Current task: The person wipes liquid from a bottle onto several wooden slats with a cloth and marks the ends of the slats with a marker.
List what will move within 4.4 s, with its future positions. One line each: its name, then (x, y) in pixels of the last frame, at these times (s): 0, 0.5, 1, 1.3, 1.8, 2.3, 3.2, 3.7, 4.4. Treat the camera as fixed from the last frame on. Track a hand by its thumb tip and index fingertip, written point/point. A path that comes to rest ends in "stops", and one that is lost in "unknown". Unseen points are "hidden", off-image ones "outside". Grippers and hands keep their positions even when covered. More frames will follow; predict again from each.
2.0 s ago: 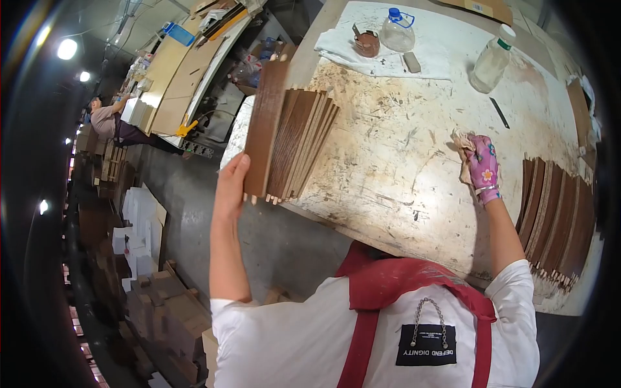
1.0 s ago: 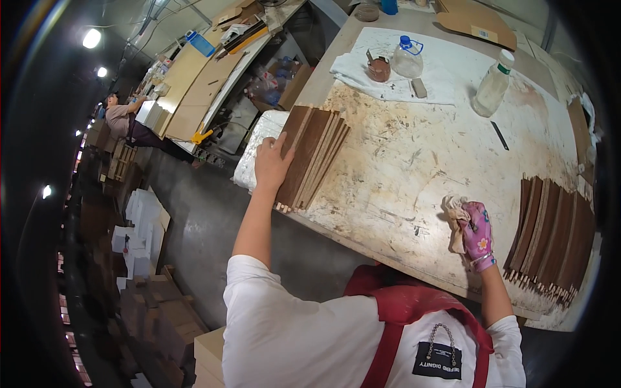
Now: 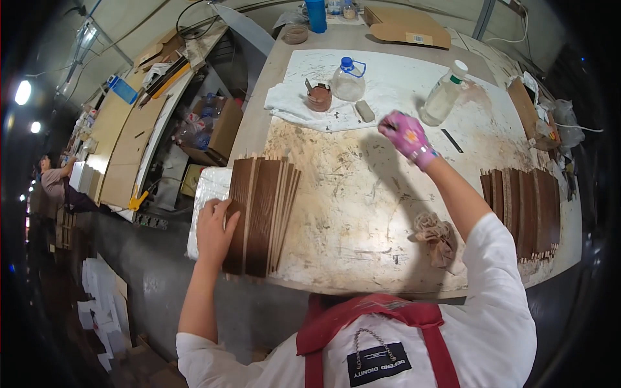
thin marking stick: hidden hidden hidden hidden hidden (330, 86) (300, 91) (252, 143) (251, 146)
left hand: (237, 215)/(229, 201) (285, 167)/(286, 156) (359, 119)/(348, 117) (367, 112)/(364, 114) (257, 168)/(248, 151) (254, 221)/(240, 196) (256, 218)/(243, 195) stops
right hand: (380, 130)/(381, 129) (365, 113)/(366, 97) (375, 111)/(377, 98) (381, 105)/(380, 99) (348, 88)/(348, 91) (329, 85)/(332, 85) (307, 81)/(306, 87) (253, 131)/(259, 135) (251, 135)/(256, 139)

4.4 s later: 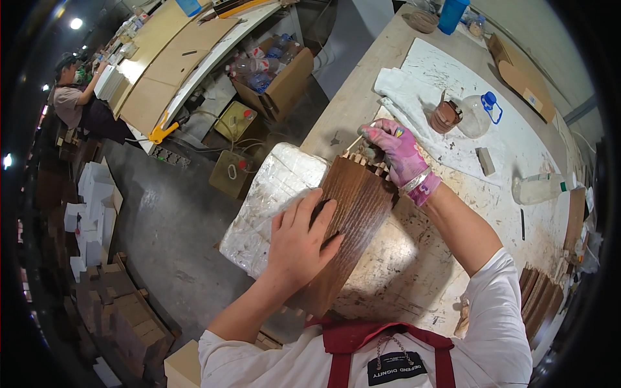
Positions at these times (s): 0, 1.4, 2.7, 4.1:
crumpled beige cloth: (463, 316) (463, 316) (449, 155) (482, 346)
left hand: (337, 237)/(330, 203) (326, 227)/(325, 197) (325, 245)/(328, 217) (483, 332)/(483, 322)
right hand: (364, 127)/(366, 133) (491, 278)/(500, 261) (461, 136)/(455, 112) (493, 340)/(496, 327)

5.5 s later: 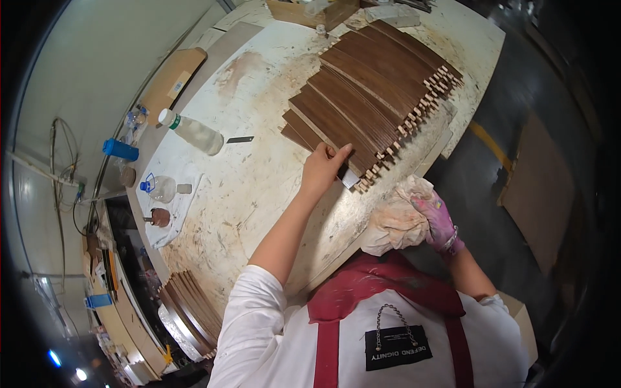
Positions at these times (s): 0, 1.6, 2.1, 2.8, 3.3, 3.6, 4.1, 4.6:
crumpled beige cloth: (398, 217) (282, 154) (261, 197) (284, 186) (297, 229) (331, 234) (371, 227) (235, 249)
brown wooden slat: (318, 136) (261, 226) (258, 261) (234, 277) (210, 296) stops
brown wooden slat: hidden (319, 154) (319, 154) (319, 154) (319, 154) (319, 154) (294, 167) (252, 239)
left hand: (344, 147)/(335, 159) (272, 267)/(249, 254) (267, 287)/(276, 283) (244, 311)/(256, 301) (248, 306)/(238, 300) (249, 259)/(248, 254) (291, 194)/(300, 194) (270, 273)/(237, 265)
right hand: (412, 199)/(405, 186) (266, 151)/(268, 150) (258, 217)/(257, 209) (281, 184)/(275, 177) (303, 229)/(290, 215) (340, 247)/(325, 227) (378, 234)/(366, 211) (256, 263)/(241, 249)

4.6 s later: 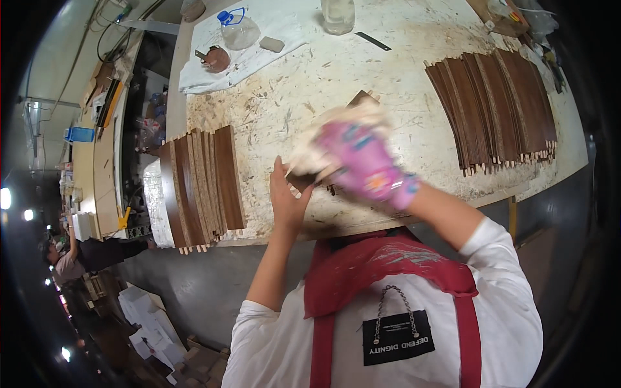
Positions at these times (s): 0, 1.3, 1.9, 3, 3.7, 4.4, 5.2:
crumpled beige cloth: (320, 141) (354, 86) (380, 97) (373, 141) (451, 211) (446, 143) (333, 159)
brown wooden slat: (332, 142) (323, 159) (308, 156) (232, 171) (234, 177) stops
brown wooden slat: hidden hidden hidden hidden (450, 111) (352, 140) (360, 124)
brown wooden slat: hidden hidden hidden hidden hidden (343, 137) (351, 155)
left hand: (316, 188)/(284, 159) (297, 201)/(316, 198) (282, 194)/(303, 188) (243, 208)/(231, 188) (472, 142)/(450, 138) (323, 172)/(303, 153) (332, 196)/(314, 177)
right hand: (334, 171)/(328, 146) (352, 93)/(349, 90) (384, 91)/(379, 77) (380, 148)/(374, 130) (453, 224)/(459, 196) (448, 144)/(444, 121) (339, 161)/(343, 151)

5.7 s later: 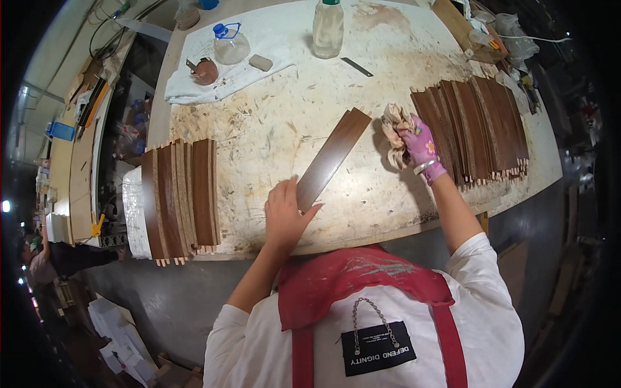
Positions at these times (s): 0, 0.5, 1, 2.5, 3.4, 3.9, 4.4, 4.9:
crumpled beige cloth: (395, 134) (390, 146) (413, 140) stops
brown wooden slat: (333, 160) (323, 164) (327, 169) stops
left hand: (315, 207)/(292, 178) (300, 210)/(285, 185) (312, 215)/(293, 187) (301, 221)/(284, 192) stops
right hand: (401, 131)/(400, 116) (394, 151)/(391, 133) (265, 83)/(264, 79) (356, 126)/(355, 125) (354, 124)/(356, 126) (351, 119)/(357, 123) stops

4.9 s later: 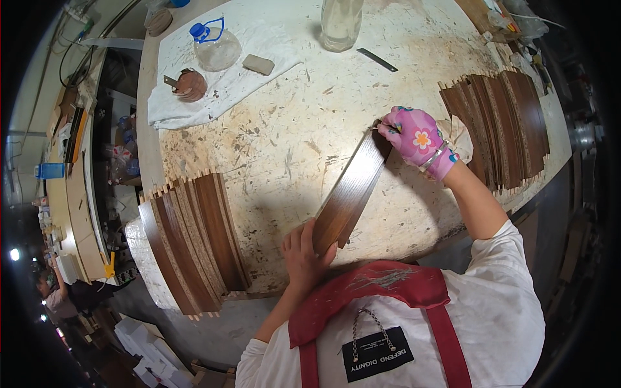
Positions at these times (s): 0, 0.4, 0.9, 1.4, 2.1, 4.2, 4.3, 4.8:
crumpled beige cloth: (457, 139) (457, 139) (457, 139) (457, 139) (360, 97) (421, 143) stops
brown wooden slat: (351, 189) (353, 188) (353, 201) (353, 186) (350, 187) (289, 202) (252, 211) (234, 226)
thin marking stick: (382, 127) (369, 96) (233, 86) hidden hidden hidden hidden hidden
left hand: (333, 244)/(311, 218) (335, 244)/(314, 218) (340, 243)/(320, 218) (332, 242)/(312, 216) (327, 242)/(313, 218) (305, 265)/(309, 253) (274, 264)/(279, 254) (252, 281)/(261, 262)
right hand: (379, 129)/(383, 130) (363, 100)/(365, 99) (239, 91)/(229, 83) (427, 162)/(440, 132) (369, 105)/(368, 86) (426, 149)/(423, 128) stops

